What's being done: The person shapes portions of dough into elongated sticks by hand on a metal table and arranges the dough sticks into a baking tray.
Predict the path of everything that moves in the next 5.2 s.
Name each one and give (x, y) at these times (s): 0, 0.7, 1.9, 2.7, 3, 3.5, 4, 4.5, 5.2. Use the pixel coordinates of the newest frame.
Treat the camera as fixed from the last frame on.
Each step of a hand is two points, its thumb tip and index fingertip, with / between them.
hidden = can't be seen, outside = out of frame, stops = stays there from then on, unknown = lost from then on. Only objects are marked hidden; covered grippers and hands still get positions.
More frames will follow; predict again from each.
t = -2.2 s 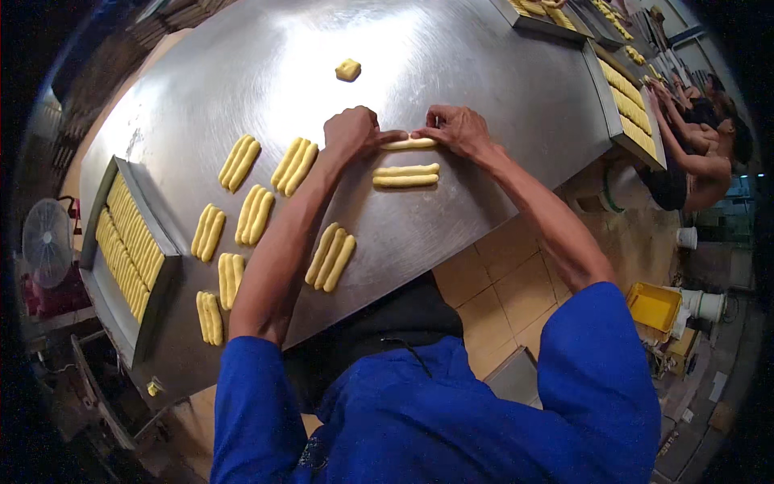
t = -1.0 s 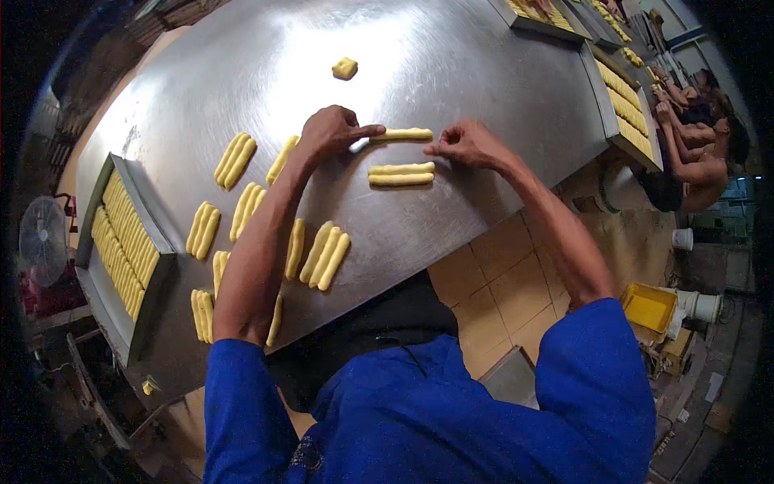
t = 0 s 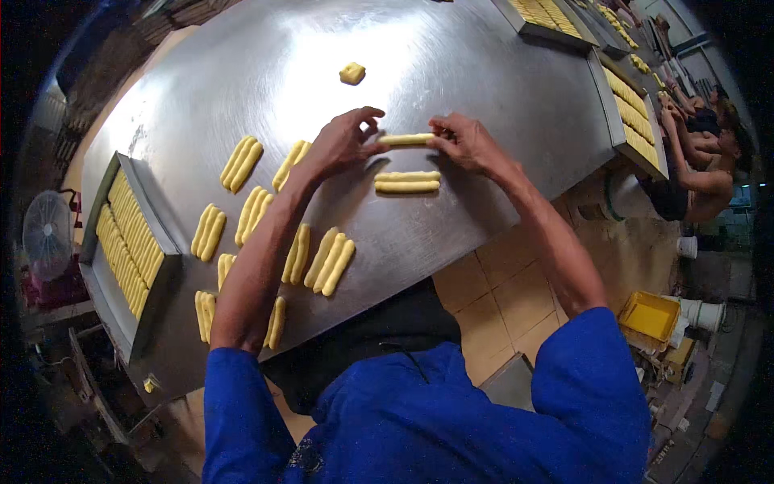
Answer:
yellow dough stick: (406, 139) (412, 170) stops
yellow dough piece: (352, 74) (352, 74) (359, 130) (404, 134) (398, 130) (398, 125) (392, 126) (391, 116) (391, 116)
left hand: (385, 139)/(378, 119) (392, 185)/(389, 163) (356, 121)/(359, 117) (385, 132)/(372, 133) (390, 134)/(359, 131) (394, 125)/(357, 129) (388, 123)/(353, 129) (357, 114)/(317, 113) (362, 117)/(327, 116)
right hand: (432, 133)/(433, 129) (440, 168)/(431, 159) (371, 118)/(361, 126) (423, 124)/(436, 119) (406, 123)/(425, 115) (401, 120)/(423, 116) (399, 118)/(424, 115) (420, 69)/(431, 77) outside

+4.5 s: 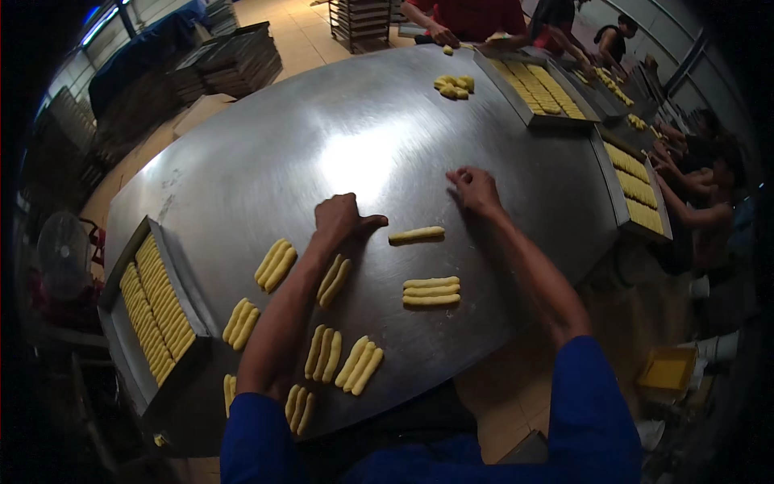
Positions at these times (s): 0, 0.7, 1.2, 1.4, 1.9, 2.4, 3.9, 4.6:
yellow dough piece: hidden (454, 95) (407, 187) (410, 219) (427, 212) (419, 212) stops
left hand: (385, 224)/(347, 219) (390, 228)/(357, 224) (396, 199)/(399, 197) (407, 224)/(405, 218) (419, 196)/(419, 196) (404, 214)/(384, 215) (416, 207)/(380, 207) (400, 208)/(385, 213)
right hand: (443, 178)/(452, 184) (450, 97)/(455, 88) (413, 191)/(411, 180) (425, 221)/(419, 206) (434, 201)/(422, 203) (429, 209)/(446, 197) (422, 204)/(439, 197) (433, 203)/(442, 202)

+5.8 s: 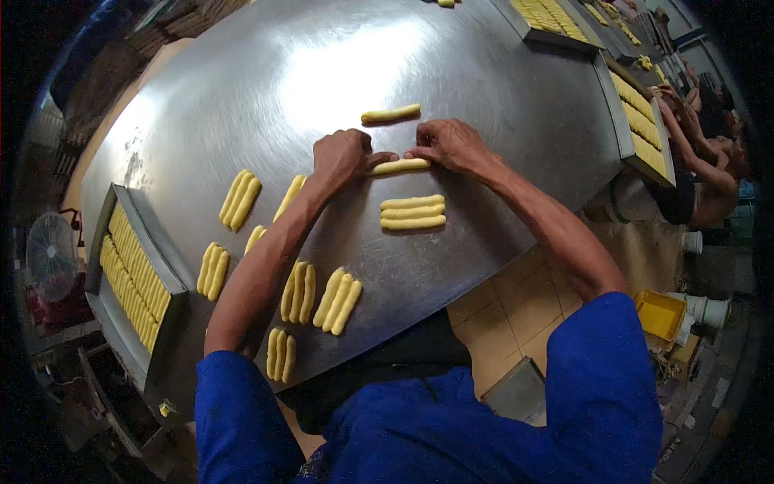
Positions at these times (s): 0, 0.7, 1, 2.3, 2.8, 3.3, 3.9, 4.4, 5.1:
yellow dough piece: (391, 114) (388, 115) (395, 148) stops
yellow dough piece: hidden hidden hidden (444, 11) (401, 95) (384, 117) (394, 136) stops
left hand: (395, 159)/(361, 161) (365, 123)/(371, 103) (367, 157)/(372, 139) (342, 146)/(310, 101) (366, 95)/(369, 97) (365, 112)/(380, 112) (376, 136)/(348, 137) (381, 133)/(350, 136) (386, 127)/(344, 130)
right hand: (407, 157)/(427, 149) (412, 112)/(411, 108) (422, 138)/(420, 139) (437, 5)/(447, 10) (413, 94)/(413, 84) (392, 108)/(395, 96) (407, 132)/(427, 118) (405, 129)/(421, 121) (398, 121)/(422, 116)

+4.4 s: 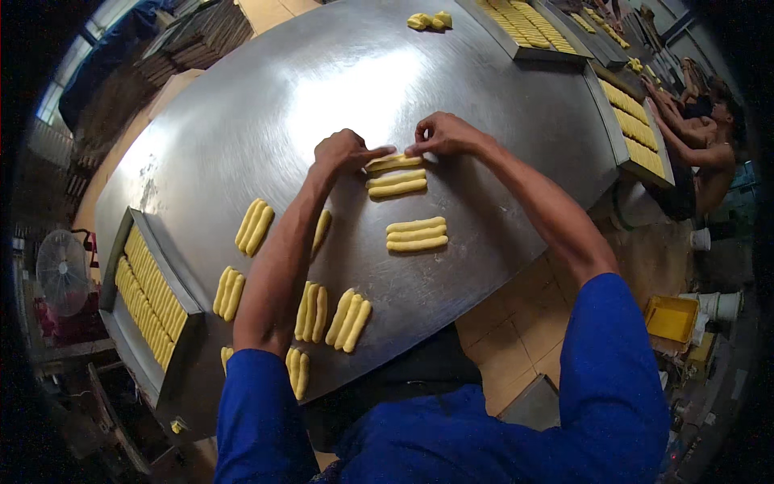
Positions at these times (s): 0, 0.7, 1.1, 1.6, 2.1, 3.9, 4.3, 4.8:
yellow dough piece: (397, 189) (397, 189) (397, 189) (397, 189) (397, 189) (400, 187) (373, 194) (252, 439)
yellow dough piece: (395, 179) (395, 179) (395, 179) (400, 179) (398, 180) (397, 180) (361, 201) (240, 463)
yellow dough piece: (394, 162) (395, 157) (395, 158) (395, 153) (395, 153) (400, 168) (376, 156) (243, 408)
left hand: (388, 158)/(359, 162) (392, 153)/(352, 157) (388, 153)/(352, 161) (385, 176)/(349, 184) (389, 178)/(348, 180) (391, 193)/(386, 169) (258, 219)/(263, 200) (259, 424)/(242, 412)
right hand: (410, 153)/(425, 145) (403, 146)/(425, 140) (399, 143)/(424, 140) (409, 168)/(436, 166) (407, 171)/(437, 157) (410, 178)/(413, 171) (373, 165)/(370, 153) (243, 416)/(223, 407)

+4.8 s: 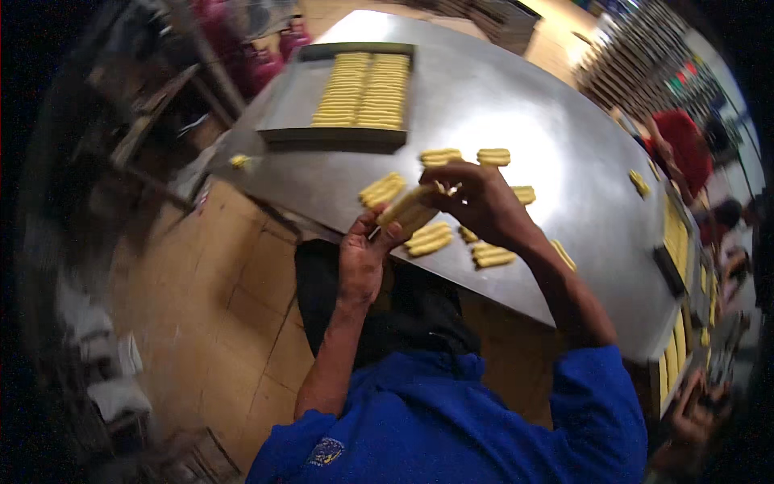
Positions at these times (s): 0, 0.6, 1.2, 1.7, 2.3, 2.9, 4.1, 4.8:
yellow dough piece: (412, 218) (304, 209) (286, 131) (284, 123) (290, 138) hidden (286, 131) (286, 131)
yellow dough piece: (409, 211) (303, 203) (288, 127) (286, 122) (293, 136) hidden (290, 130) (290, 130)
yellow dough piece: (404, 203) (303, 195) (291, 123) (289, 119) (296, 135) hidden (293, 129) (293, 129)
left hand: (393, 225)/(386, 206) (291, 218)/(287, 199) (271, 131)/(277, 124) (272, 123)/(276, 117) (277, 142)/(284, 137) (309, 141)/(314, 136) (287, 150)/(296, 145) (289, 154)/(295, 152)
right hand: (432, 201)/(427, 181) (326, 193)/(328, 189) (309, 130)/(311, 126) (303, 125)/(310, 125) (310, 138)/(310, 131) (343, 145)/(360, 145) (406, 153)/(415, 155) (401, 201)/(411, 194)

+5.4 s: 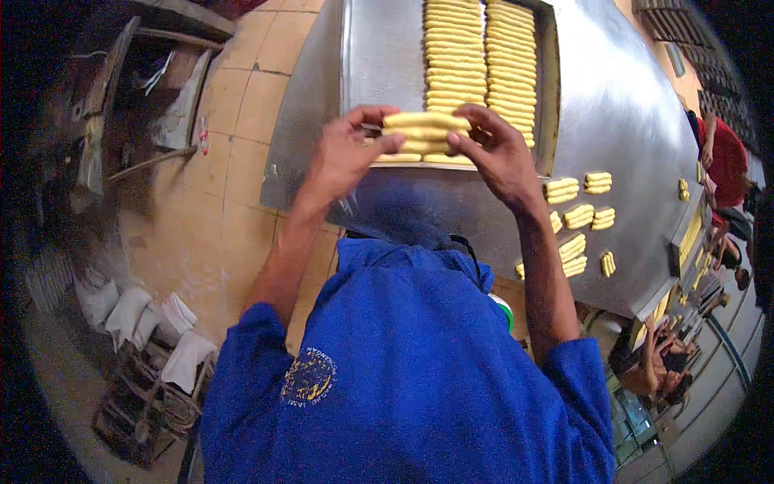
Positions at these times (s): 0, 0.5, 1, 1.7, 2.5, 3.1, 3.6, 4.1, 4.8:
bunch of three dough sticks: (424, 132) (394, 119) (398, 119) (390, 120) stops
bunch of three dough sticks: (553, 224) (553, 224) (553, 224) (553, 224) (553, 224) (553, 224) (538, 225) (544, 232) (397, 89)
left hand: (399, 138)/(398, 112) (376, 122)/(377, 104) (373, 132)/(376, 107) (435, 158)/(426, 126) (417, 103)/(424, 124) (434, 109)/(423, 83) (449, 187)/(452, 171) (467, 223)/(471, 202) (381, 91)/(377, 70)
right hand: (451, 135)/(454, 112) (409, 118)/(412, 104) (421, 131)/(418, 118) (449, 165)/(466, 137) (465, 149)/(473, 132) (536, 217)/(540, 209) (547, 218)/(555, 208) (543, 233)/(553, 226) (415, 90)/(420, 73)

